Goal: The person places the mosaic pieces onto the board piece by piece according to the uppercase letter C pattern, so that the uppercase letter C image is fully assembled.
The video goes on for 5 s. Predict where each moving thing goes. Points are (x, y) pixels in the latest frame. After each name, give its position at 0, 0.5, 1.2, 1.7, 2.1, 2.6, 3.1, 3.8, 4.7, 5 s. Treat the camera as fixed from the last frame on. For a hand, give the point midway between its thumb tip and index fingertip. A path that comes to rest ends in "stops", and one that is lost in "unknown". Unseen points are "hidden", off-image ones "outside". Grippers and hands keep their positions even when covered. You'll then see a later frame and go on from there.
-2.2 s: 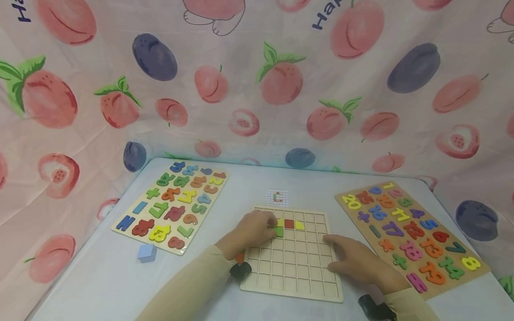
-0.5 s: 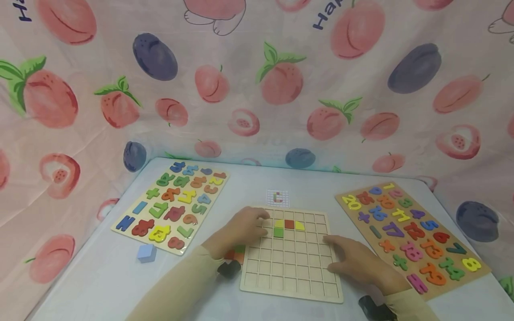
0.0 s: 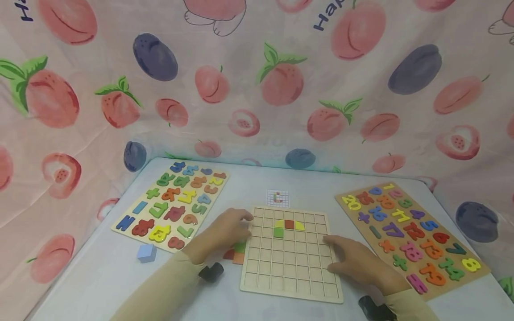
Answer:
green square tile: (239, 247) (239, 247) (239, 247) (241, 243) (241, 240) (242, 237) (242, 234) (256, 238) (267, 245) (270, 244)
left hand: (253, 227) (243, 232) (242, 237) (242, 238) (242, 237) (242, 236) (242, 233) (256, 237) (267, 243) (270, 243)

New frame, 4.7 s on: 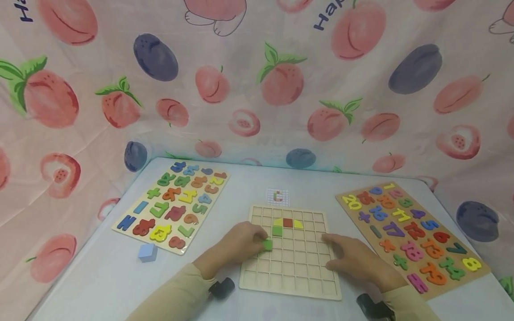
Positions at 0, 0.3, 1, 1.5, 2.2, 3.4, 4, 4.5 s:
left hand: (268, 243) (271, 242) (274, 241) (276, 241) (277, 241) (274, 235) (254, 230) (237, 232)

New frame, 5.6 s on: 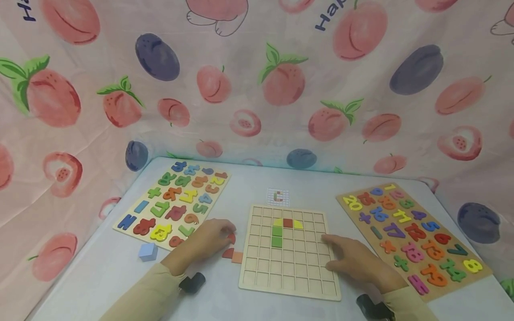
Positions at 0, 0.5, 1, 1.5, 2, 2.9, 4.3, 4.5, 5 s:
red quarter-circle tile: (232, 239) (233, 236) (231, 234) (229, 233) (229, 233) (234, 238) (238, 239) (244, 239) (260, 245)
left hand: (236, 235) (235, 236) (238, 237) (238, 237) (238, 235) (238, 238) (242, 238) (248, 240) (264, 246)

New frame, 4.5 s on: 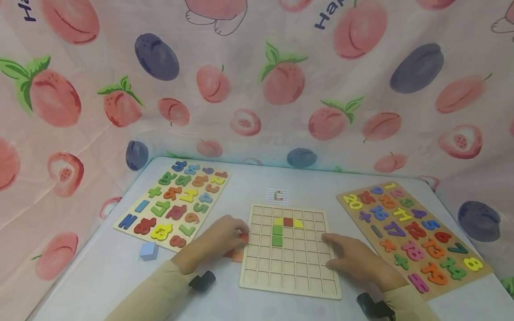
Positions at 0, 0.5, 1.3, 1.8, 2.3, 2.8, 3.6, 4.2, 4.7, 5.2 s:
red quarter-circle tile: (244, 238) (261, 244) (274, 252) stops
left hand: (249, 239) (264, 245) (280, 252) (282, 254) (282, 251) (281, 250) (279, 248) (254, 236) (242, 241) (242, 249)

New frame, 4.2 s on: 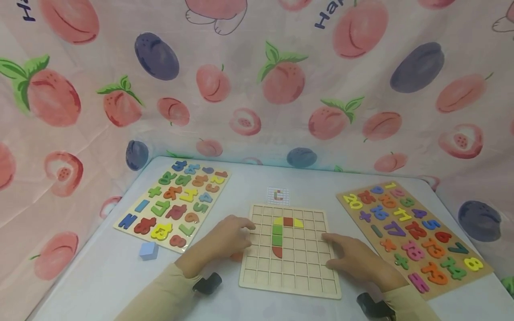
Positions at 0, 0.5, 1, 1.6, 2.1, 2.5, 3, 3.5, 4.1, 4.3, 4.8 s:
orange square tile: (238, 257) (238, 257) (238, 255) (238, 249) (239, 247) (239, 246) (239, 245) (239, 246) (240, 243) (242, 241) (258, 243)
left hand: (254, 236) (241, 241) (242, 249) (243, 247) (239, 245) (240, 244) (240, 243) (240, 243) (241, 241) (244, 240) (261, 243)

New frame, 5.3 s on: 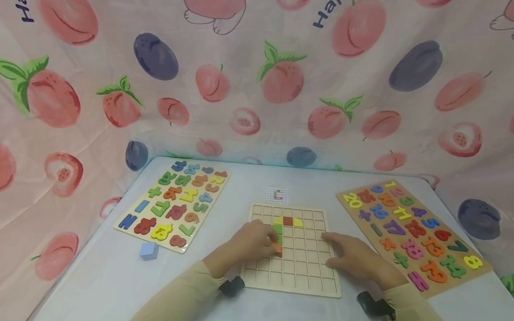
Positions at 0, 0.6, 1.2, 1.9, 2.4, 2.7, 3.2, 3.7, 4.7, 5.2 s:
orange square tile: (275, 247) (287, 252) stops
left hand: (279, 247) (290, 251) (290, 251) (289, 252) (281, 245) (268, 239) (251, 236) (237, 239) stops

